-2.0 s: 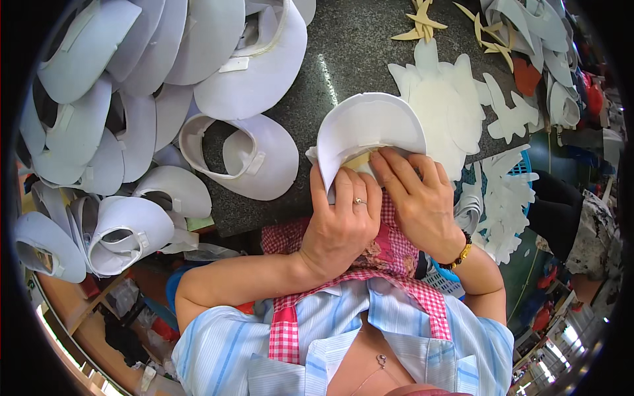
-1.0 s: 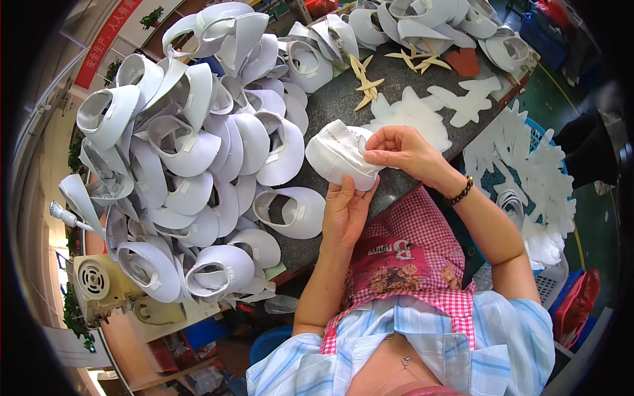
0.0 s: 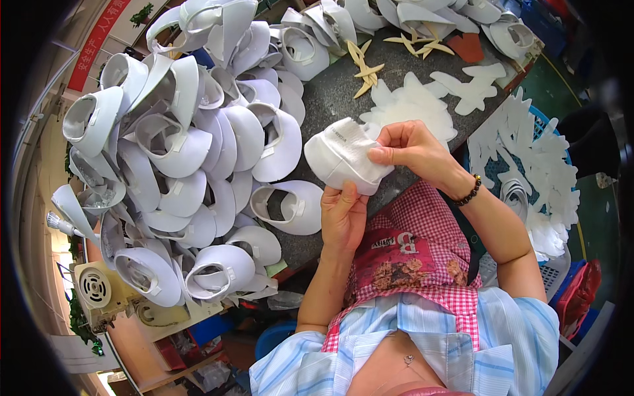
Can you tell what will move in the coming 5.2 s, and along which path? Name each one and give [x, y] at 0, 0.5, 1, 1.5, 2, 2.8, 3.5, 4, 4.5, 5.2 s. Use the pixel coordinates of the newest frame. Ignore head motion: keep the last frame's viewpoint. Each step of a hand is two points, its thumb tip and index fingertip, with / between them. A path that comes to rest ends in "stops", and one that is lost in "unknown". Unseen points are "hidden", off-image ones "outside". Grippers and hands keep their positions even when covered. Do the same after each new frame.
white shoe upper with rhinestone bow: [347, 156] [338, 157] [347, 169] [358, 179] [364, 191] [366, 200] [367, 200] [363, 204] [362, 209] [378, 203]
left hand: [350, 182]/[346, 156] [343, 190]/[340, 164] [334, 207]/[335, 172] [357, 221]/[361, 191] [362, 231]/[367, 199] [364, 244]/[365, 210] [372, 247]/[366, 219] [373, 246]/[362, 218] [363, 243]/[360, 214] [373, 231]/[370, 208]
right hand: [371, 152]/[376, 159] [355, 188]/[357, 170] [381, 196]/[382, 194] [382, 194]/[377, 191] [377, 206]/[381, 194] [394, 243]/[390, 222] [400, 238]/[384, 209] [380, 225]/[391, 218] [383, 251]/[378, 231] [378, 236]/[393, 234]

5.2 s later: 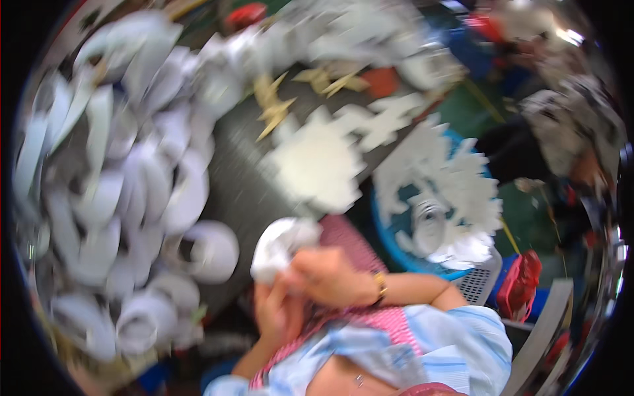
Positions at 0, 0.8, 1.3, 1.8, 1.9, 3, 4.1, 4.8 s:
white shoe upper with rhinestone bow: [282, 247] [269, 216] [253, 212] [254, 220] [254, 213] [248, 213] [261, 221] [260, 220]
left hand: [281, 275]/[276, 252] [246, 218]/[240, 214] [256, 236]/[234, 196] [235, 194]/[238, 181] [240, 192]/[242, 179] [254, 230]/[249, 213] [266, 242]/[273, 222] [260, 248]/[258, 234]
right hand: [286, 281]/[301, 277] [282, 245]/[283, 235] [261, 200]/[276, 188] [266, 199]/[274, 198] [278, 200]/[285, 201] [264, 208]/[273, 204] [272, 185]/[277, 177] [284, 225]/[297, 222]

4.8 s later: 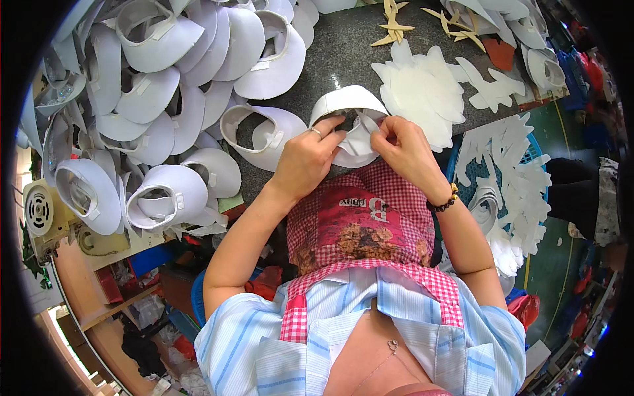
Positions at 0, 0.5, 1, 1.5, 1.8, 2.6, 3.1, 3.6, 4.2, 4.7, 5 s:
white shoe upper with rhinestone bow: [350, 122] [348, 123] [349, 124] [351, 120] [348, 118] [330, 127] [332, 131] [352, 140] [348, 108] [374, 117] [375, 120]
left hand: [336, 150]/[342, 135] [330, 156]/[342, 140] [332, 169]/[346, 144] [325, 161]/[334, 146] [330, 160]/[336, 141] [295, 157]/[299, 143] [292, 162]/[297, 146] [307, 145]/[312, 129] [363, 153]/[375, 137] [360, 154]/[360, 133] [356, 154]/[355, 137]
right hand: [373, 136]/[384, 141] [370, 135]/[383, 138] [377, 136]/[386, 133] [359, 164]/[354, 134] [353, 179]/[343, 155] [340, 181]/[321, 137] [354, 176]/[347, 154] [379, 130]/[379, 99] [384, 125]/[372, 112] [399, 137]/[386, 121] [396, 146]/[384, 133]

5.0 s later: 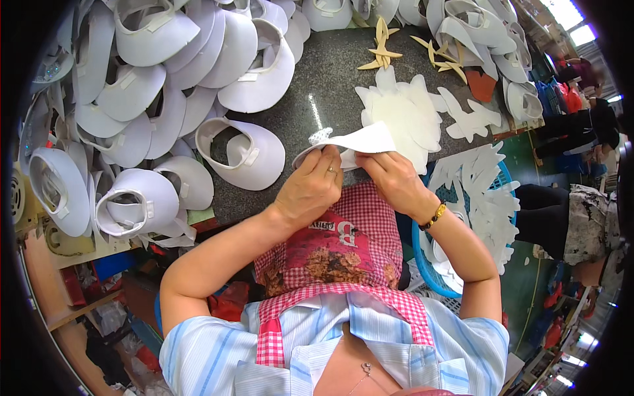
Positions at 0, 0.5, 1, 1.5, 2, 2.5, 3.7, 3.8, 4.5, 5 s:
white shoe upper with rhinestone bow: [352, 145] [342, 142] [346, 145] [346, 145] [342, 143] [335, 139] [362, 135] [360, 135] [353, 118] [350, 109]
left hand: [330, 177]/[330, 160] [326, 177]/[332, 160] [337, 178]/[344, 158] [334, 178]/[339, 160] [317, 181]/[328, 159] [309, 180]/[318, 162] [343, 184]/[352, 171] [345, 184]/[356, 172] [345, 174]/[349, 153] [348, 168]/[349, 151]
right hand: [371, 171]/[359, 157] [358, 168]/[350, 150] [371, 165]/[360, 149] [368, 173]/[362, 159] [360, 176]/[353, 159] [353, 178]/[340, 153] [383, 172]/[378, 158] [379, 174]/[379, 167] [378, 147]/[371, 136] [368, 147]/[361, 137]

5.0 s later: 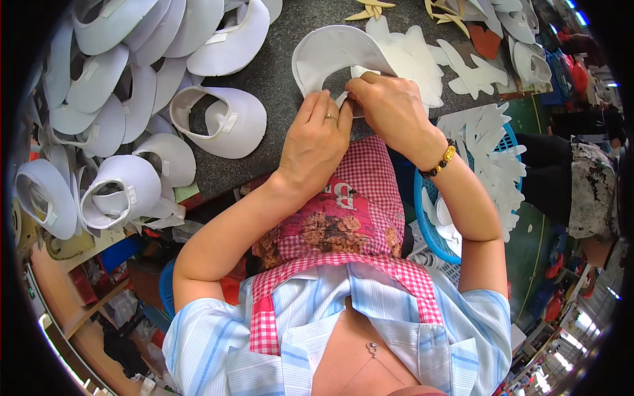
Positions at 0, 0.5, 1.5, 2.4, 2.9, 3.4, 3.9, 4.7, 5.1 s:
white shoe upper with rhinestone bow: [340, 61] [337, 63] [349, 85] [349, 83] [393, 95] [375, 89] [382, 94] [314, 100] [336, 87]
left hand: [340, 125]/[341, 107] [339, 125]/[340, 107] [335, 134]/[336, 113] [333, 137]/[336, 113] [348, 141]/[356, 116] [349, 137]/[357, 110] [347, 142]/[357, 117] [311, 140]/[314, 114] [312, 140]/[323, 118]
right hand: [363, 102]/[354, 92] [362, 99]/[355, 93] [371, 125]/[363, 112] [369, 127]/[363, 107] [397, 128]/[383, 103] [391, 130]/[386, 114] [390, 144]/[378, 126] [355, 157]/[346, 132] [357, 141]/[353, 128]

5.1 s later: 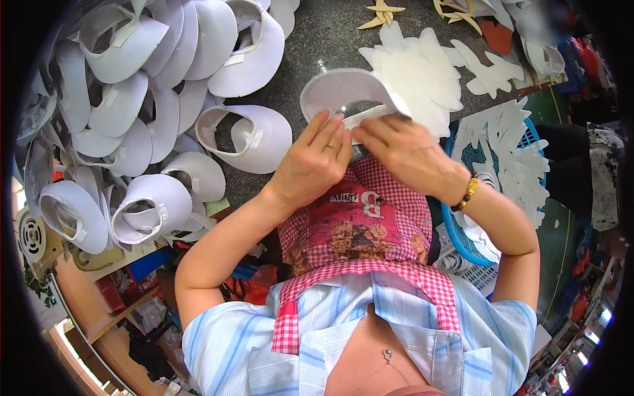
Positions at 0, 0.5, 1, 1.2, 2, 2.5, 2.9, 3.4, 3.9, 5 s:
white shoe upper with rhinestone bow: [353, 99] [392, 118] [384, 87] [376, 109] [376, 111] [354, 112] [363, 105] [399, 99] [401, 128] [395, 142]
left hand: [335, 153]/[343, 131] [368, 126]/[367, 101] [390, 124]/[385, 85] [359, 113]/[370, 75] [353, 117]/[364, 108] [344, 124]/[355, 118] [346, 113]/[357, 107] [379, 160]/[374, 140] [375, 162]/[368, 162] [383, 180]/[381, 176]
right hand: [378, 151]/[373, 138] [386, 126]/[393, 123] [398, 139]/[401, 119] [410, 139]/[417, 128] [403, 178]/[405, 167] [371, 166]/[374, 161] [378, 154]/[382, 153] [422, 108]/[407, 103] [397, 139]/[397, 133] [414, 149]/[400, 135]

